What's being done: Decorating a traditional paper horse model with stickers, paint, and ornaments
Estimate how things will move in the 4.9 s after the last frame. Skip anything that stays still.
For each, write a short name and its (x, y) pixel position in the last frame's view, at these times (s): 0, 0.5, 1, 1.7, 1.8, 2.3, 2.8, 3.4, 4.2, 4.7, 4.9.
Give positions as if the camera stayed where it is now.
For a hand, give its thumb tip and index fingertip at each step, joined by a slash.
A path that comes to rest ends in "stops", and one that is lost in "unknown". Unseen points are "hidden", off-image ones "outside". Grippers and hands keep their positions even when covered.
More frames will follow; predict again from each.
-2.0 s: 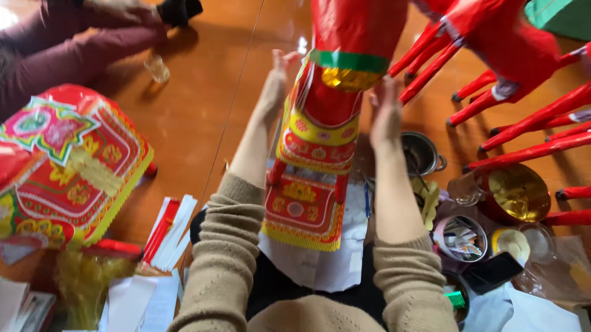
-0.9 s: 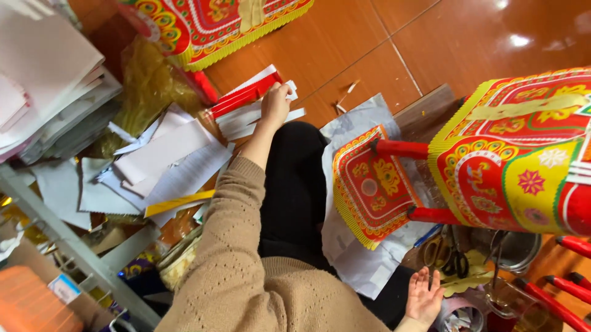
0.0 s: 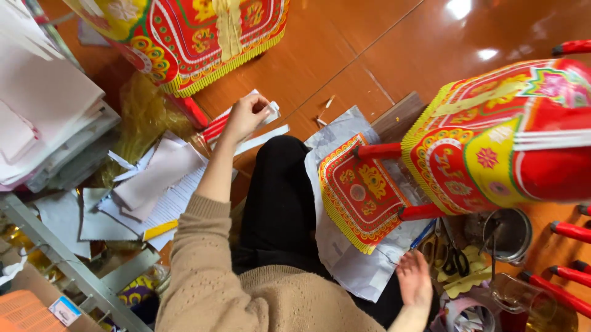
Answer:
white paper fringe strip: hidden hidden (394, 209) (397, 232) (401, 235) (400, 231) (410, 235) (400, 203) (383, 208) (453, 250) (463, 257)
white paper fringe strip: hidden hidden (395, 205) (398, 229) (402, 233) (401, 230) (410, 233) (479, 262) (492, 216) (521, 260) outside
small bunch of white paper strips: (270, 111) (362, 200) (337, 163) (266, 128) (271, 122) (277, 126) (262, 135) stops
left hand: (273, 108)/(270, 110) (367, 176)/(366, 166) (336, 154)/(336, 148) (271, 127)/(261, 124) (275, 125)/(264, 124) (278, 112)/(284, 105) (415, 225)/(413, 222) (402, 193)/(405, 185) (394, 209)/(397, 206) (479, 256)/(481, 246) (484, 269)/(498, 251)
right hand: (421, 257)/(412, 251) (374, 214)/(389, 190) (405, 205)/(412, 202) (407, 223)/(414, 212) (413, 229)/(420, 220) (418, 224)/(417, 219) (437, 240)/(441, 233) (512, 251)/(520, 249) (497, 215)/(495, 213) (527, 262)/(535, 257) (546, 286)/(546, 282)

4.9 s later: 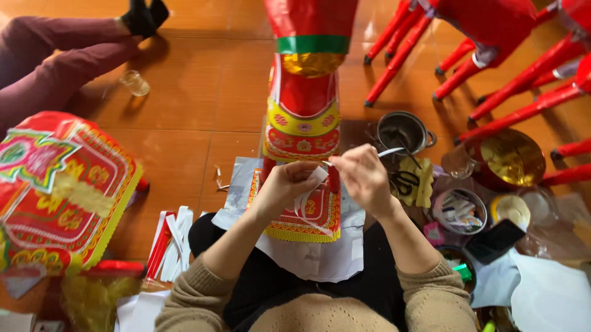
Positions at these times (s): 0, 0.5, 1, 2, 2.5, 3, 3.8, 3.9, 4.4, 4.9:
white paper fringe strip: (309, 191) (286, 201) (286, 195) (282, 120) (279, 70) (280, 113) stops
white paper fringe strip: (383, 153) (324, 174) (325, 173) (329, 94) (327, 100) (329, 107) stops
left hand: (320, 186)/(322, 167) (299, 190)/(302, 172) (295, 185)/(302, 170) (276, 64)/(270, 29) (280, 85)/(274, 33) (266, 84)/(266, 48) (274, 82)/(274, 42) (275, 80)/(277, 40) (246, 96)/(246, 70) (260, 202)/(264, 198)
right hand: (339, 163)/(332, 162) (320, 178)/(315, 174) (315, 158)/(314, 158) (350, 48)/(350, 26) (356, 34)/(353, 26) (368, 55)/(366, 38) (358, 60)/(354, 33) (358, 63)/(356, 35) (357, 109)/(354, 97) (408, 233)/(407, 225)

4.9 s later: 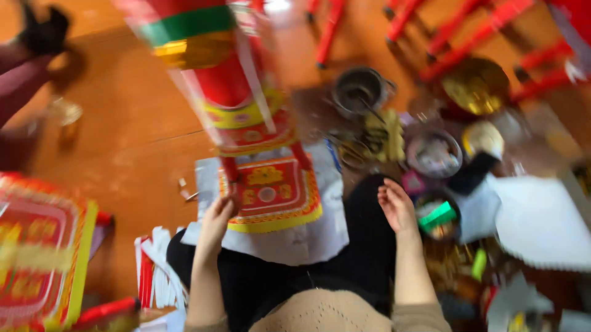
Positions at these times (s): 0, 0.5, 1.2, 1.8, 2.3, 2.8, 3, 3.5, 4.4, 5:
shiny green foil piece: (436, 216) (436, 216) (454, 216) (470, 221) (470, 221) (452, 219) (449, 215) (436, 207) (437, 217) (437, 217)
jagged white-backed paper cutout: hidden (522, 316) (522, 316) (522, 316) (522, 316) (522, 316) (522, 316) (522, 316) (522, 316) (555, 318)
left hand: (231, 202)/(234, 196) (275, 208)/(281, 205) (294, 210)/(299, 206) (304, 210)/(309, 208) (298, 211)/(302, 208) stops
right hand: (387, 189)/(385, 181) (411, 198)/(411, 204) (438, 221)/(433, 208) (415, 222)/(417, 212) (436, 221)/(439, 221) (440, 229)/(438, 225) (430, 223)/(435, 214) (425, 221)/(429, 211) (498, 298)/(516, 293) outside

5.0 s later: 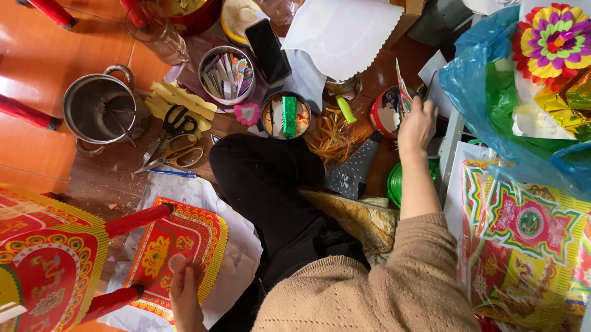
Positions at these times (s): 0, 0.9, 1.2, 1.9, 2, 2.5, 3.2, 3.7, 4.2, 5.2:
jagged white-backed paper cutout: (404, 92) (362, 147) stops
black and white eye sticker: hidden hidden hidden hidden (216, 189) (175, 277) (178, 267) (184, 261) (186, 262) (187, 269)
left hand: (186, 268)/(191, 259) (187, 270)/(190, 262) (191, 265)/(192, 257) (194, 263)/(198, 254) (199, 263)/(203, 253) (175, 276)/(179, 278) (196, 270)/(186, 268) (192, 263)/(185, 264) (190, 263)/(185, 259) (187, 270)/(187, 271)
right hand: (416, 115)/(417, 98) (386, 103)/(386, 100) (386, 102)/(388, 99) (256, 143)/(257, 138) (228, 184)/(227, 184) (204, 257)/(192, 259) (392, 110)/(392, 100) (399, 120)/(393, 109) (395, 111)/(387, 106) (399, 99)/(396, 99)

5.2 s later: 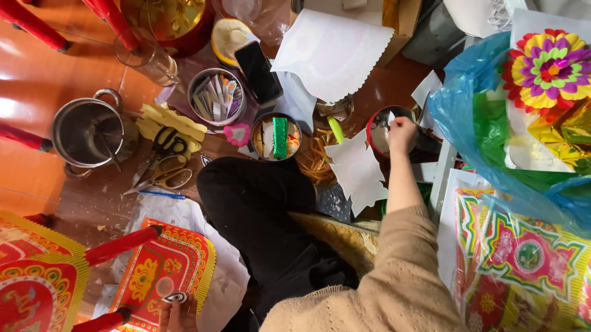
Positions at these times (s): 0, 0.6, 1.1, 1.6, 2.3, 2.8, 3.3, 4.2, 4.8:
black and white eye sticker: (175, 298) (161, 303) (89, 319) outside hidden hidden hidden outside outside
black and white eye sticker: (392, 118) (361, 118) (125, 307) (134, 318) hidden hidden hidden (106, 320) (87, 327)
left hand: (174, 299)/(174, 299) (170, 303)/(168, 302) (127, 309)/(88, 311) (126, 329)/(89, 328) unknown
right hand: (393, 121)/(390, 122) (363, 129)/(362, 125) (127, 325)/outside (168, 245)/(158, 245) (203, 138)/(206, 130) (199, 135)/(200, 127) (138, 202)/(130, 190) (166, 186)/(159, 179) (127, 245)/(110, 243)

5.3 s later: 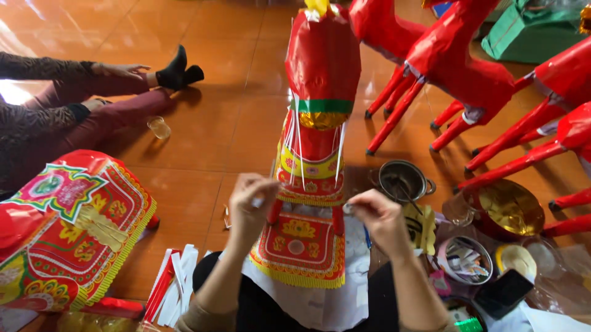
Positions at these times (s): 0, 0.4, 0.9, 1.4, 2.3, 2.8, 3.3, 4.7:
black and white eye sticker: (258, 201) (287, 78) (294, 66) (295, 67) (295, 63) hidden hidden hidden
black and white eye sticker: (349, 209) (367, 71) (355, 64) (354, 66) (352, 65) (352, 65) hidden hidden
left hand: (278, 188)/(282, 184) (289, 83)/(281, 72) (303, 64)/(290, 57) (290, 70)/(287, 62) (278, 91)/(293, 67) (262, 124)/(284, 104) (284, 266)/(287, 260) (325, 274)/(326, 267)
right hand: (349, 208)/(346, 204) (373, 74)/(376, 72) (359, 63)/(366, 53) (361, 65)/(364, 57) (367, 81)/(360, 64) (376, 146)/(371, 135) (447, 307)/(444, 315) outside

